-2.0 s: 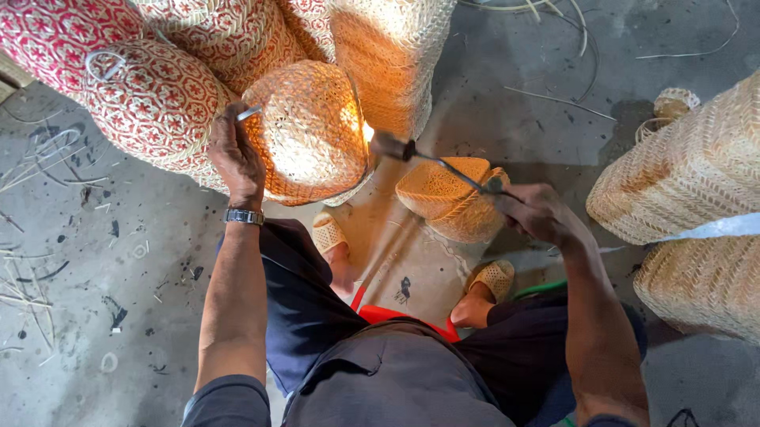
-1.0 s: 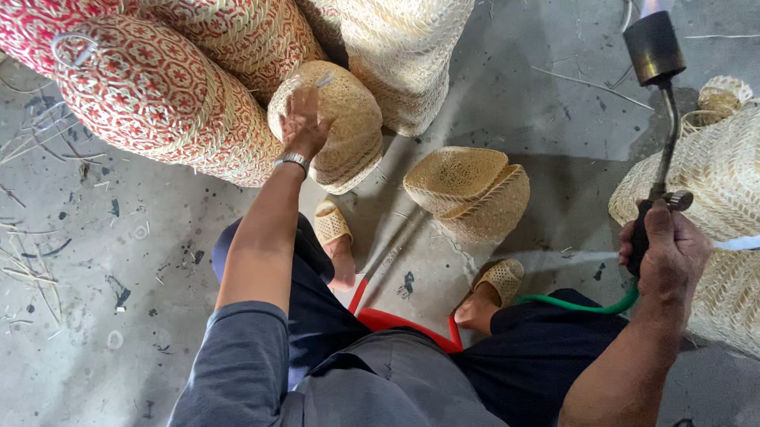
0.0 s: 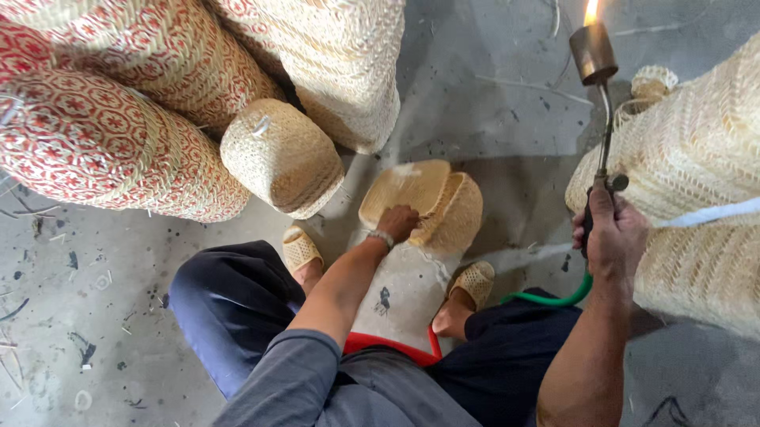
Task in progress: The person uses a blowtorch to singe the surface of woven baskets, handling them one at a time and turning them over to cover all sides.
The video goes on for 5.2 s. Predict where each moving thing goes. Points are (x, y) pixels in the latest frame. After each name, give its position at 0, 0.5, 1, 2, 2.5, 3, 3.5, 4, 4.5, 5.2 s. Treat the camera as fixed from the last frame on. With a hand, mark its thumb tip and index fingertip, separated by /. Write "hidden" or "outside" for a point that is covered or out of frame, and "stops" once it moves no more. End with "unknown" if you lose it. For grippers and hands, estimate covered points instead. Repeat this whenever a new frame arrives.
gas blowtorch with green hose: (607, 136) (584, 139) (555, 140) (538, 155) (385, 231) (449, 192) (428, 196) (459, 192) (466, 207) (468, 177)
woven straw basket with loop: (406, 196) (405, 199) (448, 174) (423, 165) (397, 154) (382, 161) (380, 154) (373, 141) (358, 137) (378, 158)
left hand: (416, 222)/(414, 216) (433, 257)/(438, 250) (467, 274)/(466, 264) (386, 242)/(380, 218) (361, 208)/(362, 192) (355, 212)/(344, 190) (349, 214)/(337, 191) (346, 203)/(337, 183) (337, 205)/(322, 185) (368, 233)/(368, 215)
right hand: (600, 187)/(586, 205) (549, 193)/(557, 214) (510, 207)/(519, 217) (541, 216)/(542, 210) (427, 278)/(437, 263) (462, 249)/(474, 247) (445, 256)/(456, 252) (476, 251)/(492, 250) (486, 267)/(501, 269) (454, 243)/(473, 252)

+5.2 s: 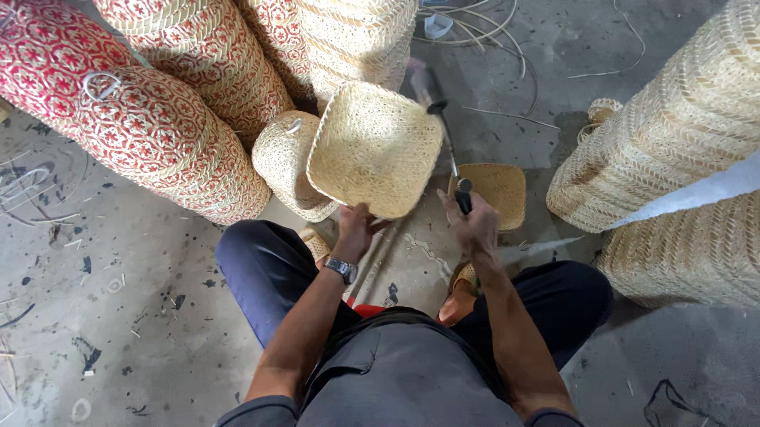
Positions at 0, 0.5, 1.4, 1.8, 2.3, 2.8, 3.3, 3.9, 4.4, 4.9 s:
gas blowtorch with green hose: (449, 142) (491, 122) (409, 169) (380, 189) (427, 154) (444, 151) (431, 133) (419, 139) (428, 146) (427, 152)
woven straw basket with loop: (374, 149) (429, 179) (386, 158) (369, 159) (361, 150) (342, 137) (321, 137) (361, 128) (356, 127) (349, 122)
left hand: (367, 202)/(366, 191) (376, 210)/(364, 195) (356, 201)/(349, 190) (351, 201)/(325, 182) (347, 196)/(328, 180) (322, 187)/(303, 167) (306, 186)/(302, 174) (340, 186)/(329, 169) (343, 187)/(328, 170) (340, 182)/(320, 165)
right hand: (440, 195)/(455, 208) (483, 191)/(488, 197) (433, 215)/(437, 208) (426, 227)/(429, 219) (451, 199)/(457, 197) (467, 192)/(475, 201) (470, 178)/(478, 193) (442, 189)/(445, 181) (444, 204)/(452, 202) (448, 199)/(454, 198)

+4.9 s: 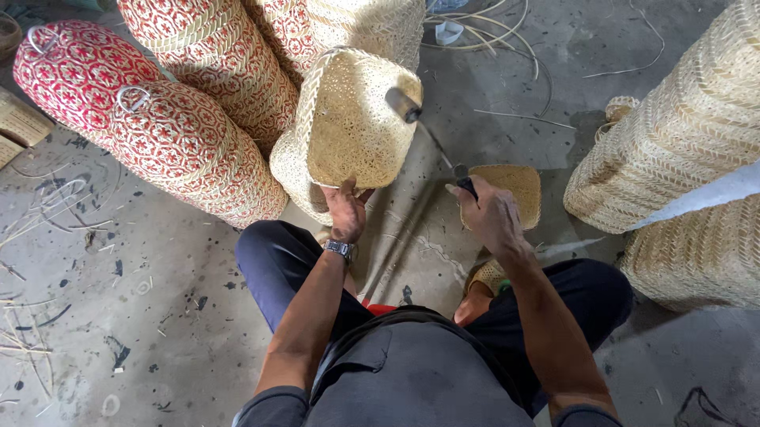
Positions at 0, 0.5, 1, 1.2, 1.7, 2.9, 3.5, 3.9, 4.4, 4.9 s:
gas blowtorch with green hose: (436, 145) (438, 185) (431, 159) (421, 182) (424, 146) (512, 129) (531, 137) (449, 163) (477, 127) (478, 136)
woven straw basket with loop: (360, 120) (332, 105) (350, 118) (363, 116) (386, 122) (442, 200) (390, 144) (361, 133) (349, 144) (323, 146)
left hand: (352, 178)/(333, 163) (335, 168)/(323, 155) (344, 177)/(329, 165) (341, 171)/(334, 156) (348, 177)/(351, 164) (398, 261)/(409, 237) (362, 171)/(363, 173) (326, 152)/(332, 154) (284, 144)/(290, 157) (248, 145)/(258, 161)
right hand: (458, 190)/(465, 189) (469, 221)/(473, 212) (459, 205)/(469, 205) (449, 212)/(454, 211) (450, 197)/(457, 191) (500, 189)/(512, 195) (529, 193)/(528, 199) (497, 205)/(495, 200) (527, 167)/(529, 171) (537, 174)/(545, 185)

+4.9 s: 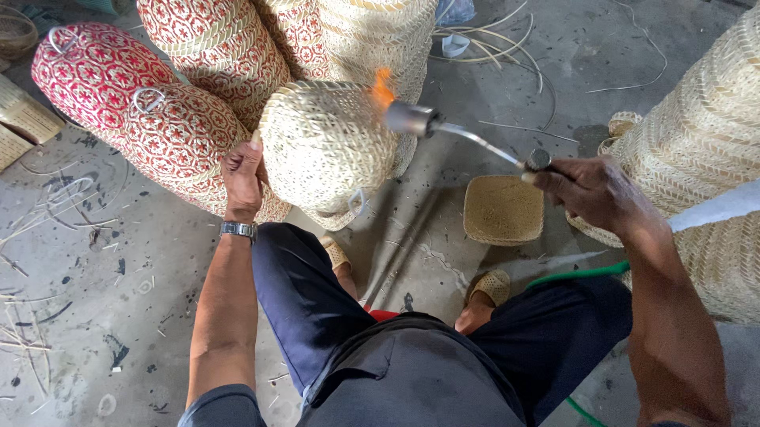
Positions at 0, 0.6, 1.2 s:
gas blowtorch with green hose: (477, 140) (478, 140) (469, 166)
woven straw basket with loop: (327, 146) (308, 135) (298, 101)
left hand: (254, 142)/(262, 158) (244, 149)/(261, 131) (254, 146)/(272, 126)
right hand: (533, 177)/(541, 189) (536, 181)/(530, 183) (520, 204)/(515, 199)

